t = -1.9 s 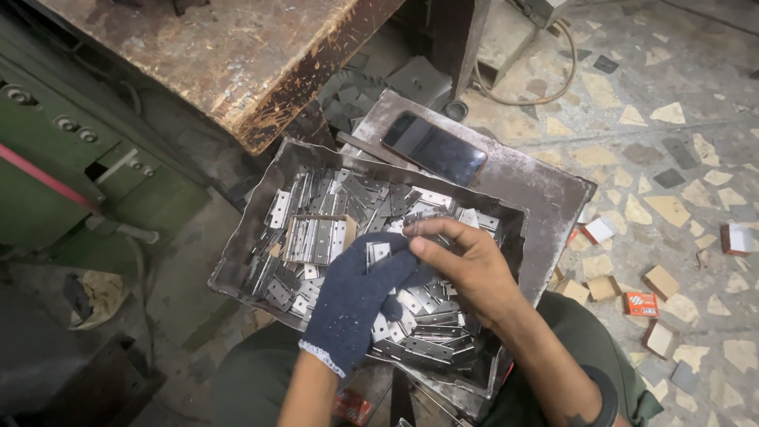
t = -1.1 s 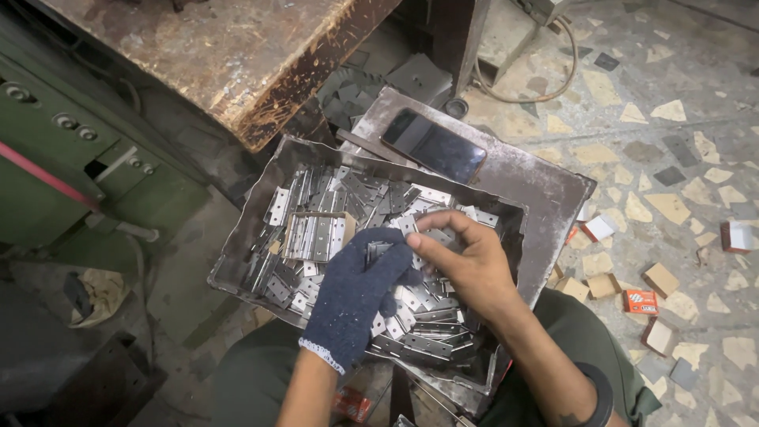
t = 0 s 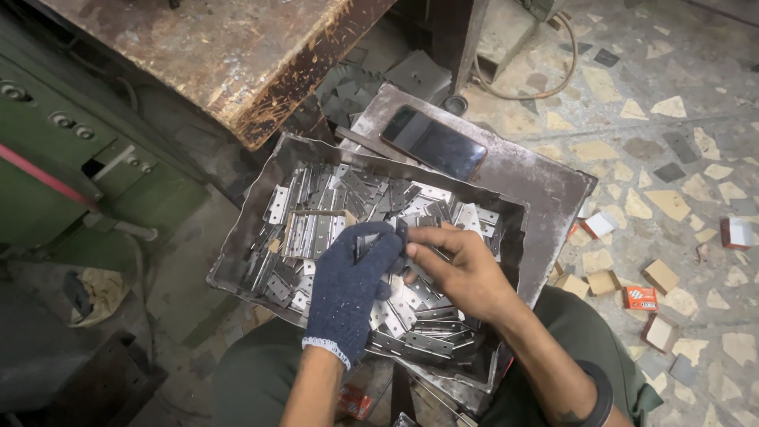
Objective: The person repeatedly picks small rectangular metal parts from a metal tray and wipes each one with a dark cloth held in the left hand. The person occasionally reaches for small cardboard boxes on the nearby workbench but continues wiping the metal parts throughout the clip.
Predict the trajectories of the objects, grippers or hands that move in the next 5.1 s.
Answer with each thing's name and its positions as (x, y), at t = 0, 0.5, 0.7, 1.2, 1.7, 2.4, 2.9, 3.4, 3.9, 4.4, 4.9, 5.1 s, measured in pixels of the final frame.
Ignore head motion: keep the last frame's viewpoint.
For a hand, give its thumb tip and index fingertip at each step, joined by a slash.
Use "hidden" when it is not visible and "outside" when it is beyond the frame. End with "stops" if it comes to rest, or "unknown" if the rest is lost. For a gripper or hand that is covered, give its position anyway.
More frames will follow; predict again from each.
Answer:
left hand: (392, 241)/(394, 233) (391, 240)/(394, 233) (400, 244)/(398, 234) (406, 243)/(399, 236) (389, 240)/(390, 238) (390, 240)/(394, 237) (406, 246)/(411, 250) (414, 253)/(408, 240) (403, 254)/(404, 239) (375, 243)/(395, 226) (395, 244)/(403, 238) (407, 250)/(413, 239)
right hand: (409, 253)/(396, 243) (408, 252)/(396, 239) (411, 252)/(399, 238) (413, 257)/(405, 240) (421, 237)/(405, 248) (423, 236)/(411, 224) (415, 239)/(408, 235) (414, 243)/(407, 236) (421, 235)/(410, 233) (441, 213)/(436, 191) (418, 239)/(416, 227) (417, 240)/(413, 229)

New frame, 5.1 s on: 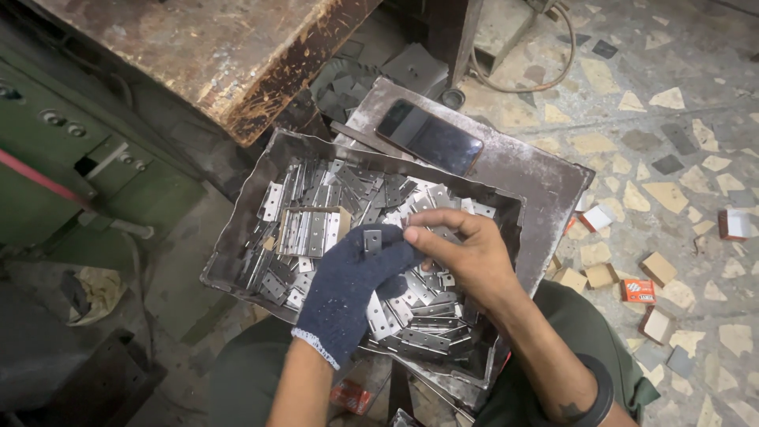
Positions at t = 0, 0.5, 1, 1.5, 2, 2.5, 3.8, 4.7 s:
bunch of metal hinges: (372, 241) (375, 241) (376, 239) (368, 224) (405, 229) (408, 230) (401, 246) hidden
left hand: (402, 247)/(409, 236) (401, 242)/(414, 237) (393, 243)/(405, 237) (367, 233)/(374, 212) (388, 239)/(396, 228) (392, 241)/(398, 230) (377, 244)/(386, 231) (394, 241)/(371, 212)
right hand: (413, 237)/(409, 225) (412, 237)/(408, 230) (416, 232)/(410, 232) (444, 205)/(435, 196) (414, 236)/(403, 232) (420, 227)/(408, 231) (425, 250)/(414, 238) (414, 260)/(409, 252)

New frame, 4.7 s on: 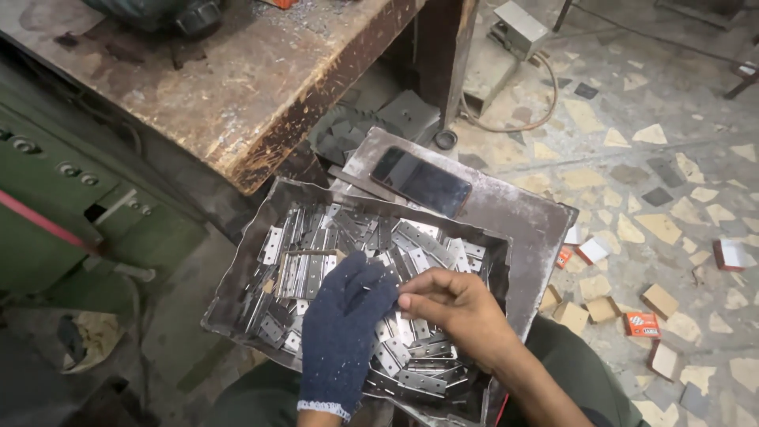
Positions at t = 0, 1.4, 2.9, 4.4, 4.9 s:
left hand: (387, 287)/(364, 258) (378, 277)/(372, 258) (376, 288)/(376, 270) (320, 284)/(308, 283) (309, 278)/(303, 278)
right hand: (408, 303)/(403, 295) (451, 292)/(452, 240) (548, 144)/(540, 110) (615, 281)/(564, 152) (392, 296)/(392, 234)

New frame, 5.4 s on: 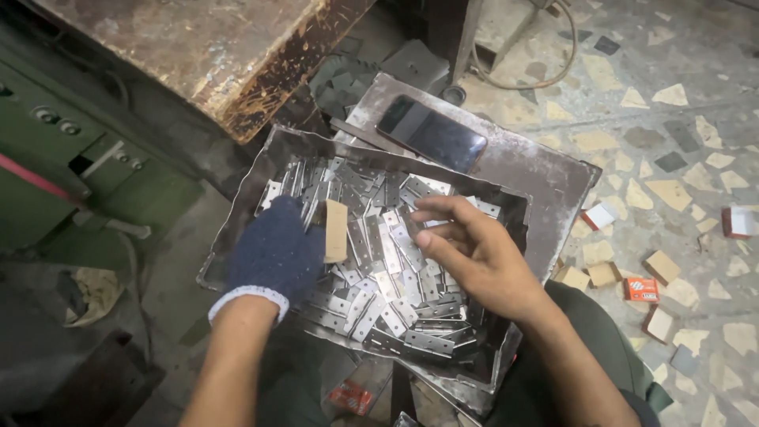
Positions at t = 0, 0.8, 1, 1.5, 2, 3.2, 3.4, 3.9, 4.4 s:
small cardboard box: (325, 230) (348, 243) (391, 222) (386, 230) (381, 240) (665, 244) hidden hidden hidden
bunch of metal hinges: (308, 209) (240, 237) (288, 235) (377, 241) (391, 275) (368, 247) (354, 247) (353, 248) (333, 249)
left hand: (319, 227)/(296, 217) (289, 250)/(268, 224) (325, 248)/(303, 221) (400, 258)/(375, 200) (410, 275)/(387, 211) (358, 228)/(365, 202) (342, 226)/(344, 205) (342, 231)/(350, 215) (367, 228)/(364, 213)
right hand: (424, 242)/(417, 208) (367, 266)/(355, 201) (404, 249)/(387, 166) (433, 242)/(373, 154) (455, 247)/(373, 167) (627, 251)/(694, 157) (532, 277)/(560, 212) (391, 274)/(391, 265) (407, 250)/(398, 238)

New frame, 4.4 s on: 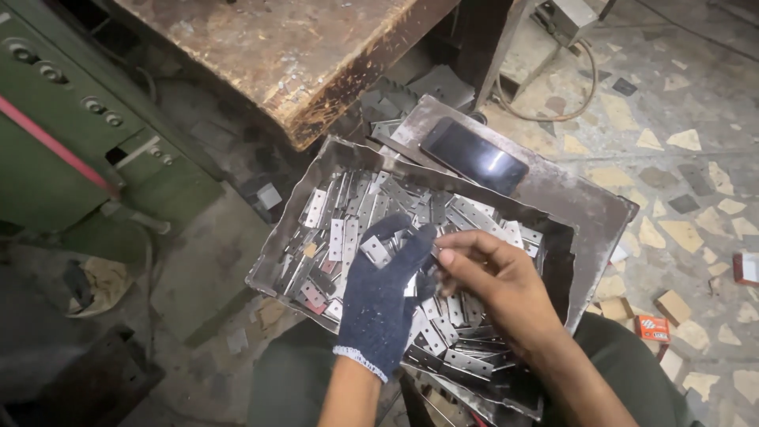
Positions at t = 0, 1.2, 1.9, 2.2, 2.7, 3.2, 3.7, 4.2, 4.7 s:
bunch of metal hinges: (379, 250) (407, 251) (410, 247) (416, 248) (421, 260) (423, 260) (427, 263) (417, 251) (413, 258)
left hand: (420, 233)/(410, 218) (446, 248)/(437, 232) (434, 257)/(431, 228) (457, 268)/(448, 232) (462, 263)/(460, 238) (457, 271)/(457, 240) (453, 286)/(455, 254) (447, 279)/(448, 249) (431, 252)/(430, 225)
right hand: (449, 259)/(438, 247) (464, 268)/(450, 255) (472, 244)/(461, 231) (470, 249)/(463, 245) (463, 255)/(452, 244) (469, 252)/(456, 243) (481, 242)/(466, 243) (485, 242)/(470, 222) (480, 245)/(469, 234)

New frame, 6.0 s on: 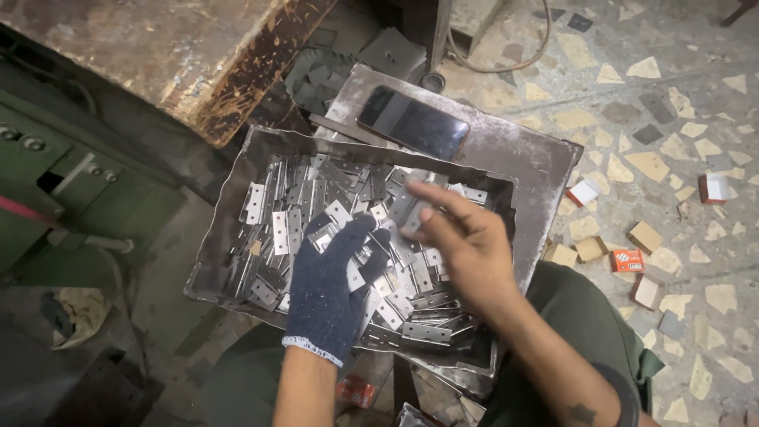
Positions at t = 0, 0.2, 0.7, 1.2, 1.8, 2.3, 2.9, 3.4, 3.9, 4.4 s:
bunch of metal hinges: (338, 235) (339, 233) (323, 237) (321, 237) (331, 246) (329, 243) (333, 239) stops
metal hinge: hidden hidden hidden hidden (417, 229) (407, 229) (372, 231) (400, 225) (398, 214) (388, 219)
left hand: (358, 231)/(354, 213) (353, 226)/(353, 212) (349, 248)/(343, 221) (350, 257)/(345, 229) (354, 269)/(352, 225) (347, 256)/(322, 220) (339, 242)/(345, 230) (341, 230)/(350, 211) (342, 233)/(344, 216) (346, 229)/(352, 209)
right hand: (420, 215)/(404, 190) (431, 210)/(410, 190) (414, 224)/(412, 210) (412, 261)/(413, 244) (418, 239)/(414, 198) (418, 233)/(409, 194) (395, 241)/(391, 219) (410, 235)/(397, 219) (420, 217)/(400, 211) (411, 232)/(402, 219)

